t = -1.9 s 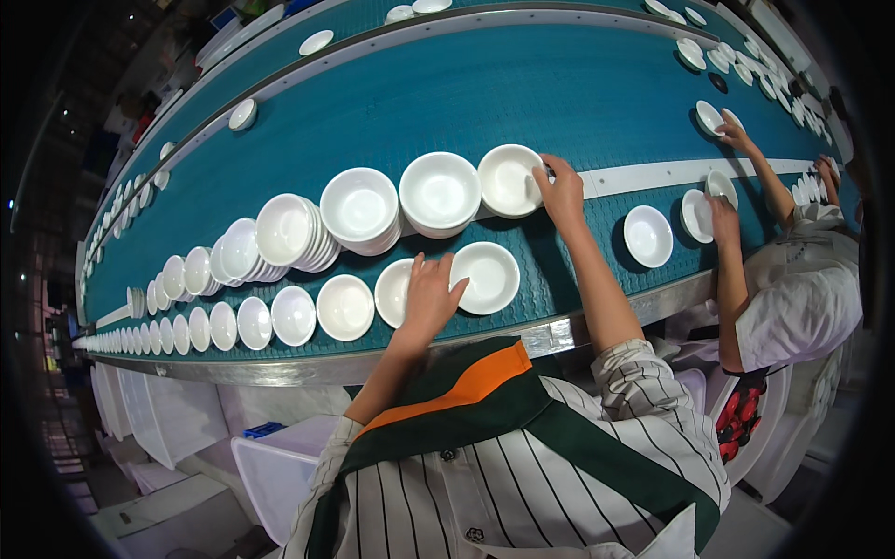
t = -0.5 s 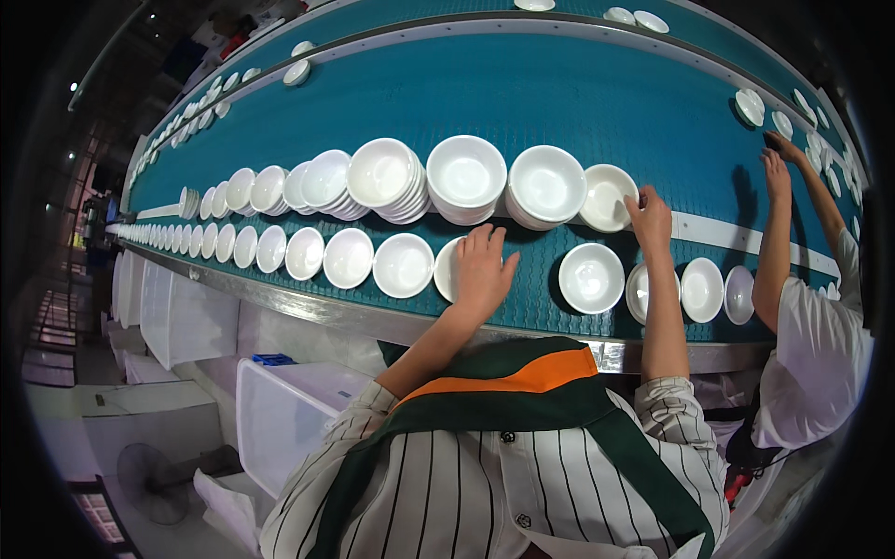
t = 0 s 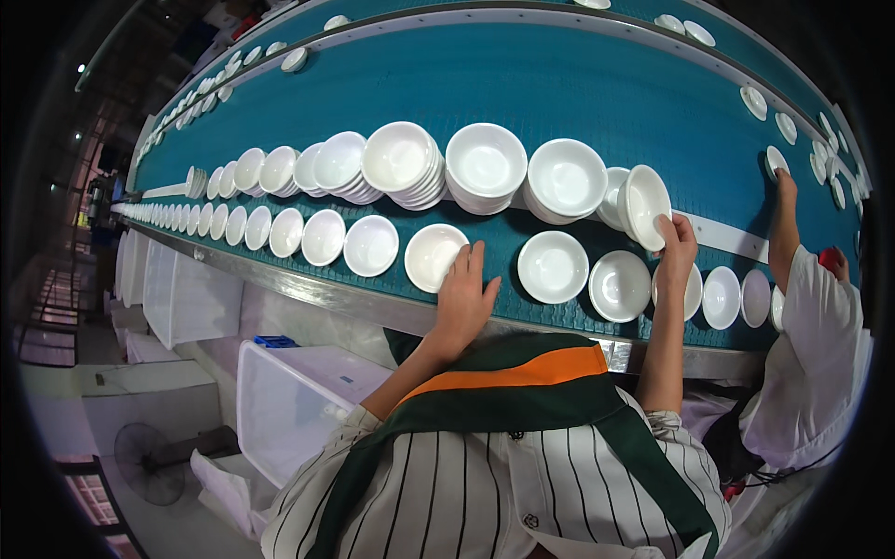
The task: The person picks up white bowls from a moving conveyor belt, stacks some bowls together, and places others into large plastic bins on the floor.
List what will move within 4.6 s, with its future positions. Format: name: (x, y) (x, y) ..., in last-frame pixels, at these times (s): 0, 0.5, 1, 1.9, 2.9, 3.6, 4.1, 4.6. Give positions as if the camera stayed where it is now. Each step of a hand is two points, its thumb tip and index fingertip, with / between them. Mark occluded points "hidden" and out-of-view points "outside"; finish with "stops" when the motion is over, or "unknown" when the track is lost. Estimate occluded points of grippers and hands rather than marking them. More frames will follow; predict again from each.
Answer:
white bowl: (645, 208) (614, 263) (568, 334) (535, 348) (465, 258) (471, 266) (476, 279) (485, 289)
left hand: (496, 277)/(478, 244) (464, 256)/(460, 235) (496, 268)/(487, 255) (527, 260)/(528, 236) (427, 257)/(425, 243) (435, 258)/(445, 240) (431, 279)/(441, 252) (441, 290)/(447, 256)
right hand: (663, 217)/(661, 217) (637, 259)/(635, 254) (571, 324)/(556, 315) (532, 342)/(515, 336) (520, 287)/(510, 274) (492, 344)/(479, 327) (488, 347)/(475, 308) (490, 346)/(480, 302)

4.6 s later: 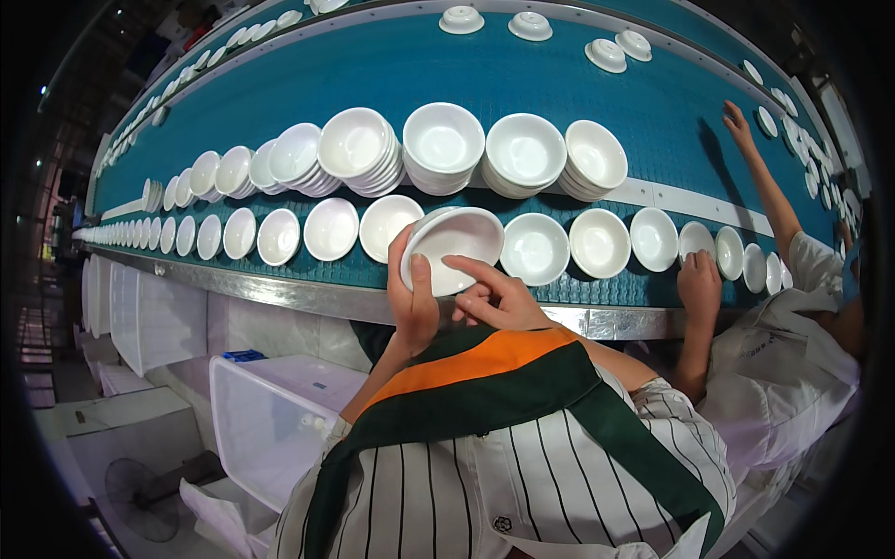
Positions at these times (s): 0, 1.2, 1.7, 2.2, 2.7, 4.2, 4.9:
white bowl: (452, 252) (510, 289) (495, 324) (500, 321) (499, 308) (537, 325) (581, 321)
left hand: (414, 256)/(414, 227) (489, 301)/(495, 262) (488, 249)/(479, 222) (428, 239)/(430, 212) (451, 234)/(454, 204) (531, 345)/(550, 315) (577, 335)/(590, 311)
right hand: (462, 302)/(447, 265) (509, 296)/(501, 287) (510, 341)/(483, 307) (511, 344)/(483, 304) (510, 329)/(490, 307) (581, 373)/(581, 354) (664, 304)/(668, 295)

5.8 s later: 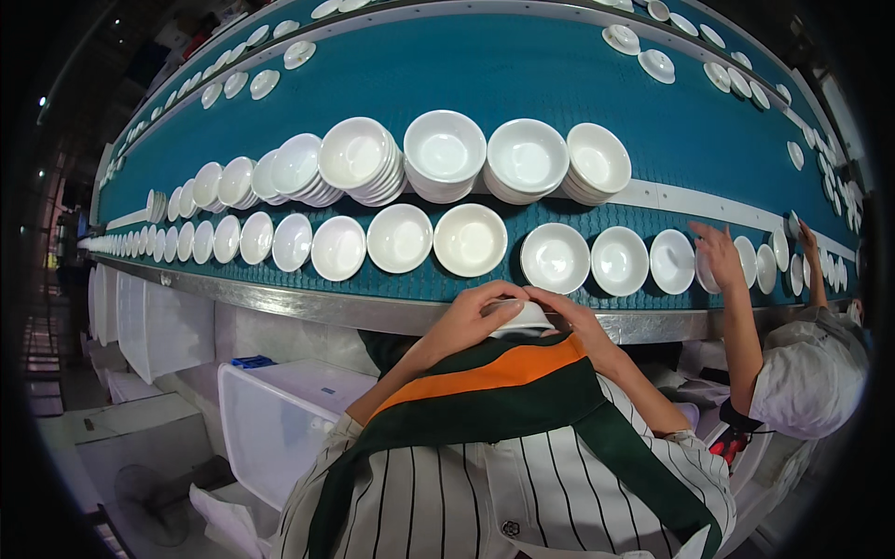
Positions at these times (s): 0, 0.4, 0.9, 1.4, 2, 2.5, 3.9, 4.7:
white bowl: (520, 317) (523, 309) (585, 298) (625, 286) (664, 305) (693, 306) (752, 306) (775, 306)
left hand: (514, 312)/(520, 295) (483, 277)/(472, 258) (372, 231)/(347, 227) (324, 230)/(300, 240) (569, 249)/(551, 217) (604, 240)/(593, 214) (747, 249)/(741, 228) (770, 259)/(770, 246)
right hand: (532, 334)/(533, 287) (537, 312)/(528, 284) (595, 281)/(582, 277) (634, 274)/(623, 268) (668, 296)/(646, 291) (689, 296)/(675, 300) (760, 296)/(737, 294) (784, 296)/(760, 298)

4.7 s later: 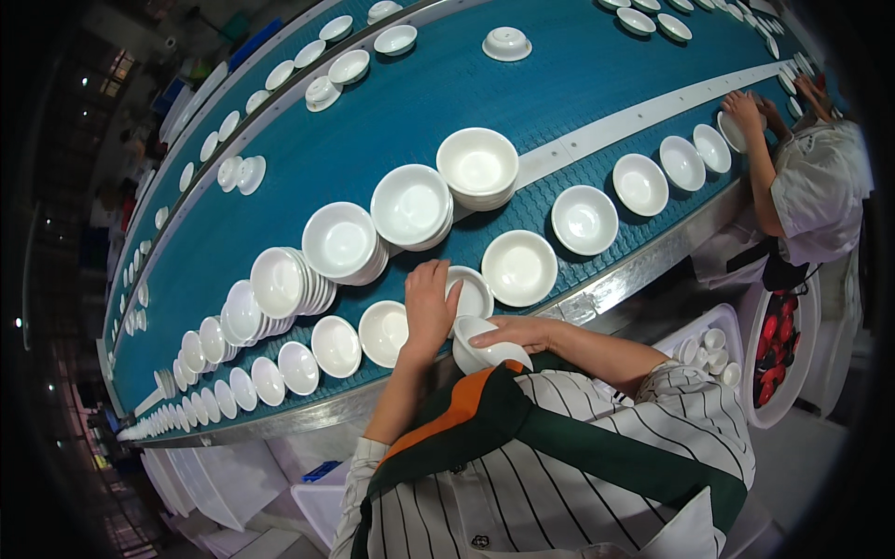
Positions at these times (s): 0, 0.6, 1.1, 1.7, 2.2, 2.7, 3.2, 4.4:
white bowl: (487, 348) (540, 324) (583, 302) (635, 270) (665, 250) (697, 230) (723, 210) (762, 177)
left hand: (458, 281)/(448, 265) (520, 248)/(510, 228) (544, 236)/(536, 210) (587, 215)/(578, 203) (626, 192)/(616, 170) (634, 185)/(627, 159) (670, 167)/(662, 145) (726, 133)/(715, 112)
right hand: (470, 341)/(462, 343) (530, 316)/(512, 321) (577, 292)/(552, 298) (633, 259)/(607, 274) (666, 239)/(641, 258) (699, 216)/(671, 233) (724, 199)/(701, 213) (765, 167)/(748, 182)

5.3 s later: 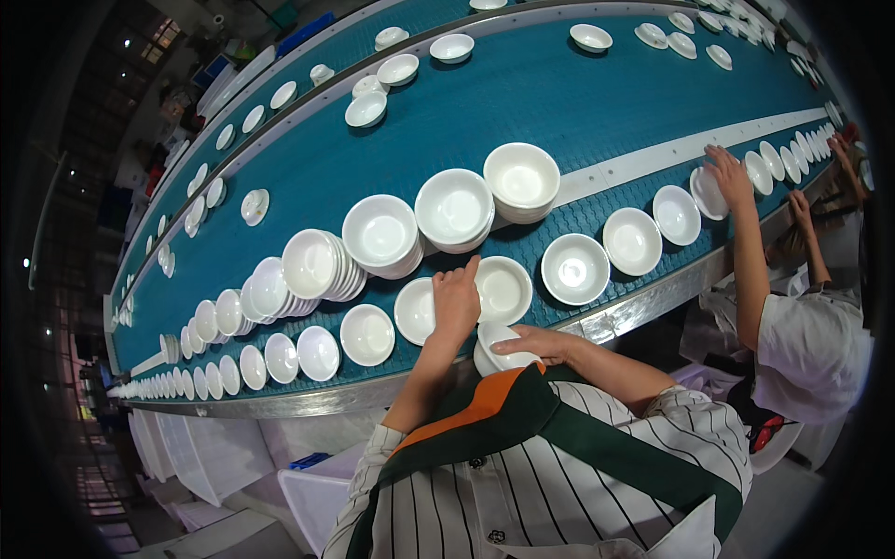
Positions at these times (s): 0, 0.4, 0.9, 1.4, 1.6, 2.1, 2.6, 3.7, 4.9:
white bowl: (503, 352) (538, 343) (584, 328) (622, 311) (636, 306) (669, 292) (696, 279) (744, 249) (790, 217)
left hand: (474, 287)/(475, 263) (540, 273)/(532, 251) (580, 253)/(575, 224) (596, 243)/(596, 212) (633, 234)/(623, 208) (652, 219)/(652, 194) (663, 210)/(666, 182) (730, 189)/(722, 168) (761, 174)/(758, 153)
right hand: (493, 348)/(484, 347) (530, 338)/(524, 342) (578, 318)/(559, 327) (622, 303)/(597, 312) (637, 296)/(611, 308) (672, 281)/(642, 293) (701, 267)/(675, 283) (750, 238)/(725, 253) (794, 204)/(776, 219)

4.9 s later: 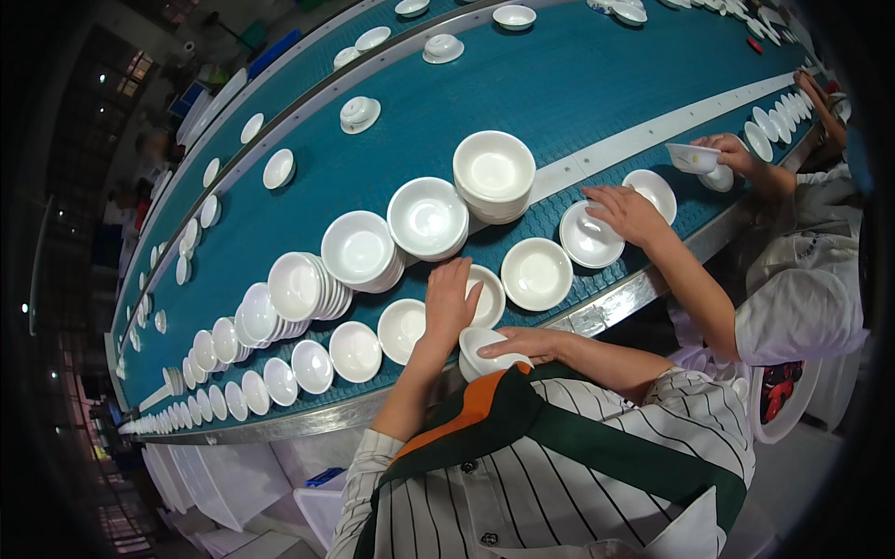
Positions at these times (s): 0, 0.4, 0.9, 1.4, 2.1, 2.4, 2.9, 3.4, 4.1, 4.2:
white bowl: (491, 356) (523, 342) (568, 321) (609, 299) (661, 269) (675, 257) (708, 236) (729, 221) (750, 203) (750, 203)
left hand: (477, 285)/(469, 257) (507, 268)/(501, 244) (558, 249)/(555, 221) (615, 219)/(601, 200) (618, 211)/(613, 183) (647, 201)/(637, 183) (683, 180)/(671, 159) (689, 175)/(681, 150) (721, 158)/(715, 138) (730, 157)/(721, 139)
right hand: (479, 349)/(469, 355) (514, 335)/(503, 340) (563, 313)/(547, 324) (607, 290)/(585, 304) (663, 256)/(636, 273) (680, 246)/(656, 263) (713, 225)/(690, 244) (734, 209)/(709, 226) (756, 192)/(735, 210) (755, 191)/(735, 210)

